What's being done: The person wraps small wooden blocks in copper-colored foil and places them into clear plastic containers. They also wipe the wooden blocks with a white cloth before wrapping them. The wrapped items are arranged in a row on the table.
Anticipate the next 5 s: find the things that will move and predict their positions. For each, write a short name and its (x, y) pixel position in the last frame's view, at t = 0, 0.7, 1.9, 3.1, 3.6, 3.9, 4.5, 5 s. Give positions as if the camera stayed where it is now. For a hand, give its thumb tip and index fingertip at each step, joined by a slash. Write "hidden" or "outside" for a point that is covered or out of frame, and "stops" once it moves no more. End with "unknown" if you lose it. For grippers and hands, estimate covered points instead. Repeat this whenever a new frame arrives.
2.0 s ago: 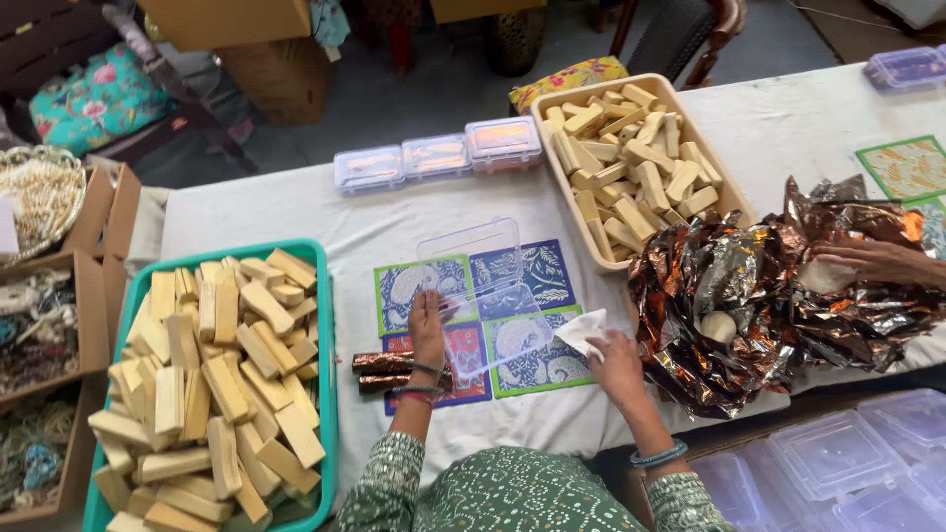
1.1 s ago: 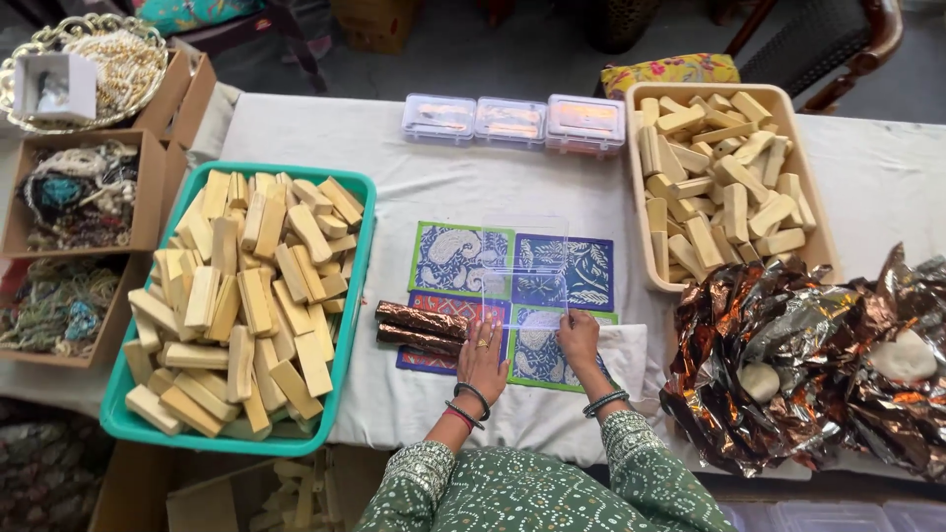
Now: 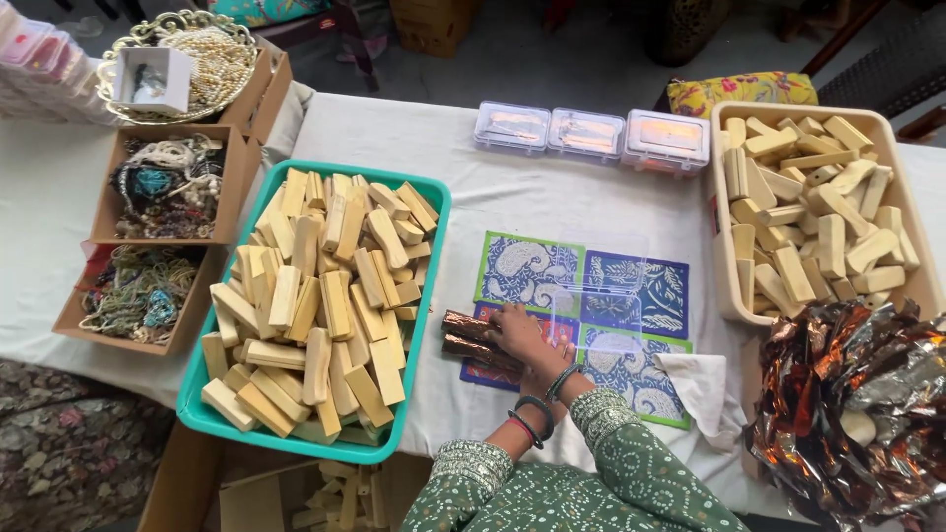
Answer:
copper foil roll: (480, 330) (492, 314) (579, 306) (608, 307) stops
left hand: (574, 382)/(570, 345) (569, 390)/(570, 354) (570, 346)/(564, 309) (582, 333)/(571, 299) (561, 312)/(568, 304) (562, 312)/(564, 314) (574, 330)/(573, 304) (509, 325)/(510, 309)
right hand: (487, 337)/(493, 323) (500, 329)/(498, 312) (588, 317)/(584, 302) (648, 335)/(636, 304) (647, 331)/(639, 301) (646, 332)/(637, 302) (644, 332)/(638, 303) (629, 336)/(626, 314)

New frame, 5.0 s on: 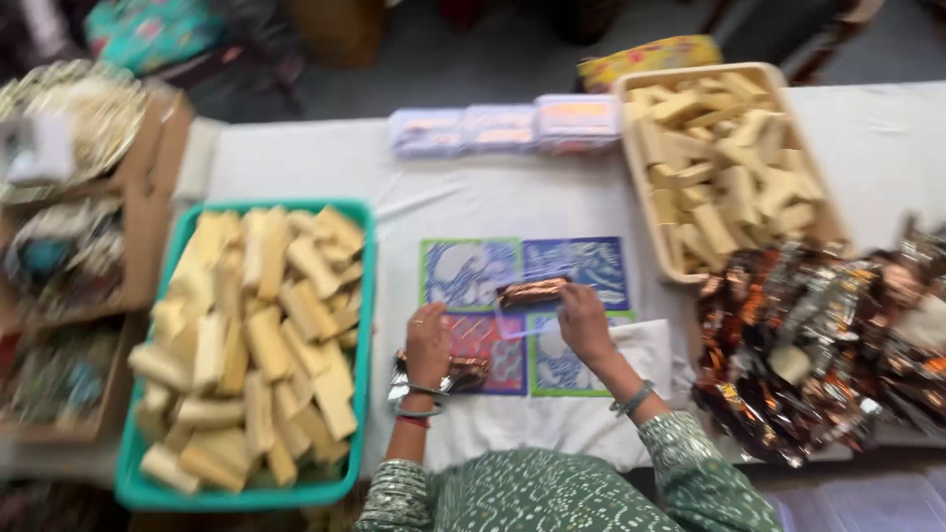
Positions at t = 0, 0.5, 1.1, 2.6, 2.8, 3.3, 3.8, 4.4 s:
copper foil roll with silver underside: (448, 372) (418, 362) (417, 365) (416, 368) (415, 369) (430, 345) (440, 344) (490, 332)
left hand: (444, 322)/(443, 306) (399, 388)/(388, 381) (402, 384)/(404, 388) (405, 373)/(406, 380) (404, 374)/(407, 380) (421, 367)/(427, 368) (435, 339)/(441, 338) (476, 329)/(482, 325)
right hand: (561, 310)/(554, 289) (433, 347)/(435, 340) (433, 361)/(438, 353) (434, 380)/(428, 366) (436, 399)/(427, 371) (448, 363)/(447, 334) (469, 373)/(467, 345) (529, 336)/(527, 329)

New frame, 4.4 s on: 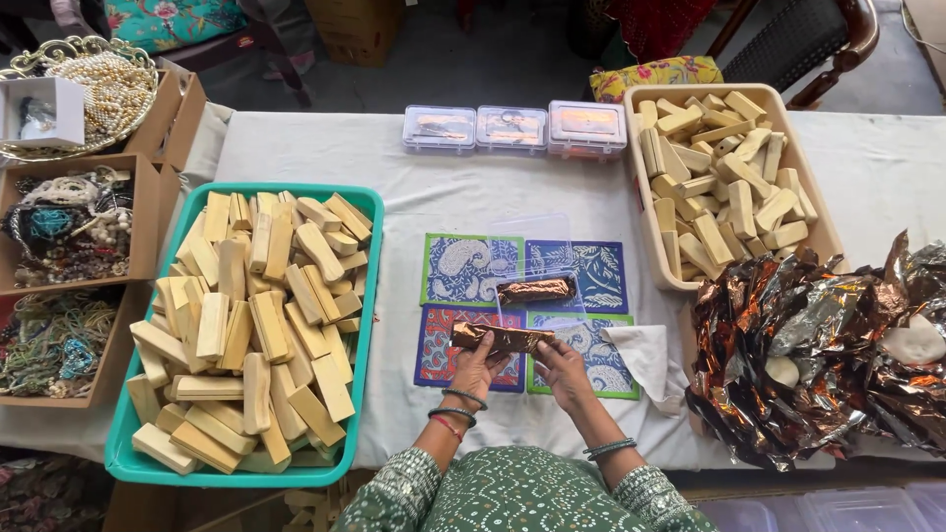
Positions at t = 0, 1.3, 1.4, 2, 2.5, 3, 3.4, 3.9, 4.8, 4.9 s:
copper foil roll with silver underside: (503, 338) (545, 313) (547, 316) (548, 312) (540, 317) stops
left hand: (489, 335)/(494, 332) (523, 341)/(511, 319) (522, 342)/(513, 321) (516, 347)/(513, 321) (515, 348)/(508, 326) (522, 345)/(514, 322) (517, 353)/(510, 326) (524, 321)/(509, 294) (524, 329)/(504, 306) (525, 328)/(504, 309)
right hand: (541, 345)/(539, 338) (568, 306)/(573, 303) (568, 306)/(575, 305) (596, 320)/(584, 293) (577, 329)/(571, 307) (570, 331)/(567, 304) (553, 328)/(573, 306) (553, 309)/(566, 288) stops

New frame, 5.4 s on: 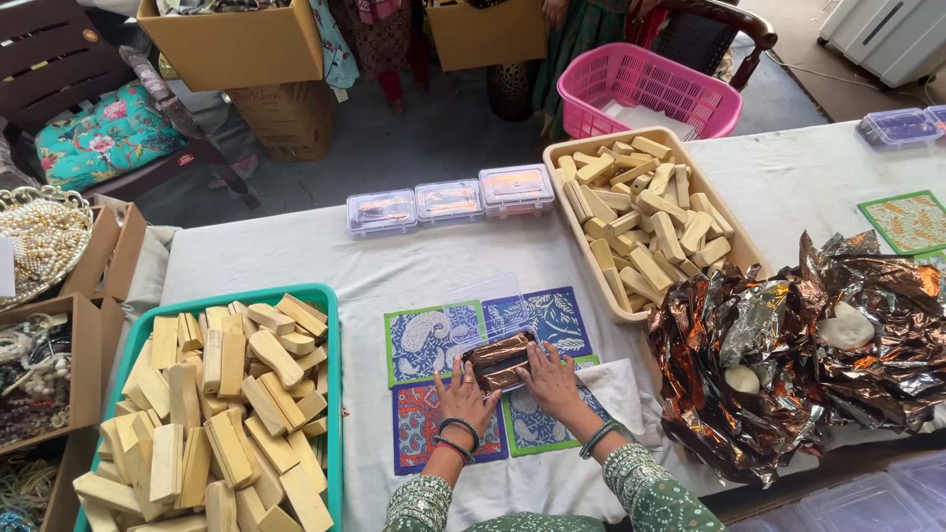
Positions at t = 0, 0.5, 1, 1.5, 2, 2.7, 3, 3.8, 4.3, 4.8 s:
left hand: (499, 390)/(474, 368) (496, 391)/(468, 361) (496, 393)/(470, 363) (495, 395)/(467, 367) (491, 395)/(465, 361) (477, 400)/(461, 362) (463, 393)/(455, 362) (468, 386)/(456, 358) (475, 401)/(471, 365) (473, 391)/(471, 365)
right hand: (518, 368)/(531, 340) (519, 375)/(530, 347) (520, 374)/(531, 348) (604, 296)/(639, 285) (535, 344)/(540, 326) (544, 312)/(545, 311) (535, 345)/(538, 347) (537, 373)/(545, 357) stops

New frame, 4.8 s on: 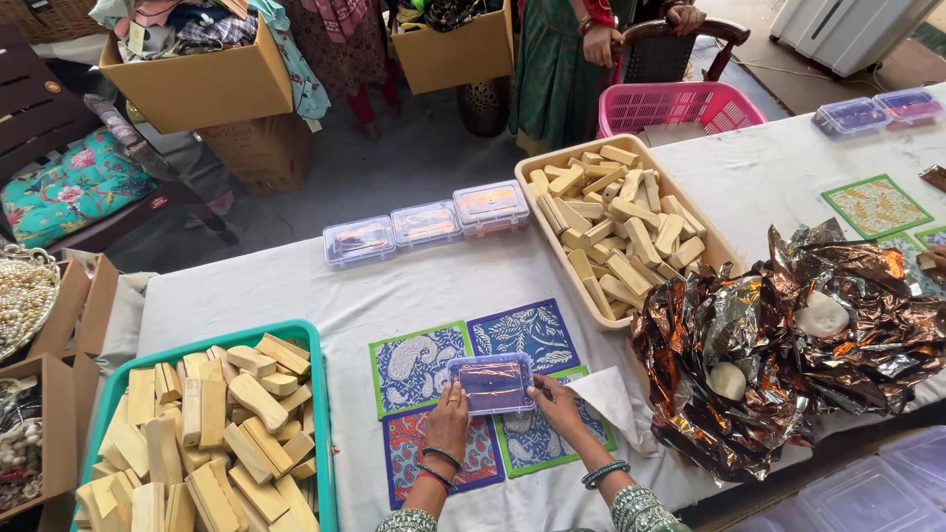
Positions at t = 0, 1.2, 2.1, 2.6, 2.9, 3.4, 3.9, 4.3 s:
clear plastic hinged container: (491, 384) (488, 382) (482, 398) (493, 403) (497, 406) (493, 405) (550, 339) (524, 361)
copper foil roll: (491, 372) (488, 371) (480, 385) (489, 389) (493, 393) (489, 391) (549, 324) (522, 349)
copper foil roll with silver underside: (492, 398) (490, 396) (486, 410) (496, 415) (500, 418) (496, 417) (549, 354) (528, 375)
left hand: (466, 414)/(462, 387) (473, 420)/(459, 388) (453, 413)/(460, 410) (463, 417)/(469, 416) (467, 420)/(471, 420) (462, 420)/(468, 420) (477, 411)/(459, 397) (467, 427)/(436, 407)
right hand: (528, 388)/(532, 375) (527, 386)/(529, 372) (527, 399)/(524, 384) (537, 410)/(533, 399) (541, 416)/(538, 404) (535, 411)/(534, 403) (591, 357)/(583, 361) (567, 369)/(562, 369)

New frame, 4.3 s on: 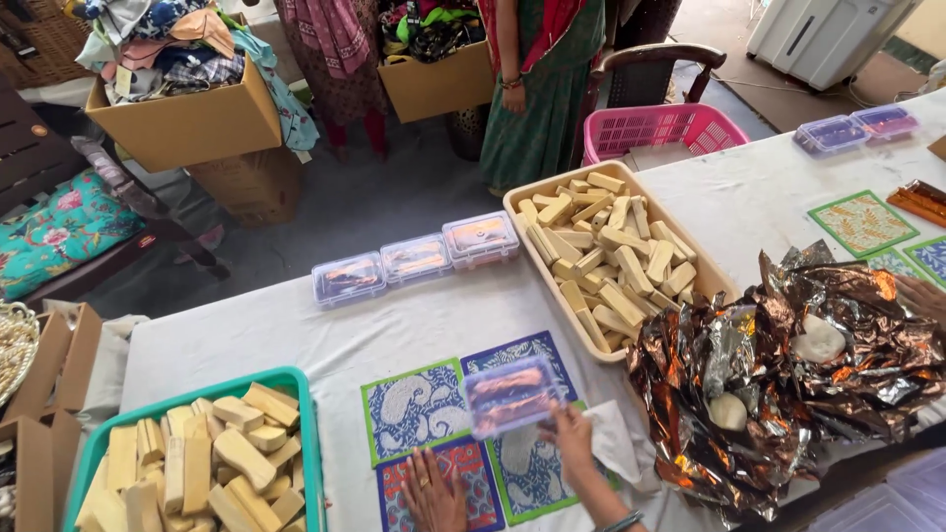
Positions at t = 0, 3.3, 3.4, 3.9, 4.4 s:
clear plastic hinged container: (513, 396) (407, 242) stops
copper foil roll: (510, 383) (406, 225) stops
copper foil roll with silver underside: (517, 409) (411, 241) stops
right hand: (557, 402)/(552, 402) (361, 301)/(339, 266) (379, 321)/(368, 287) (615, 380)/(621, 365) (756, 424)/(768, 409)

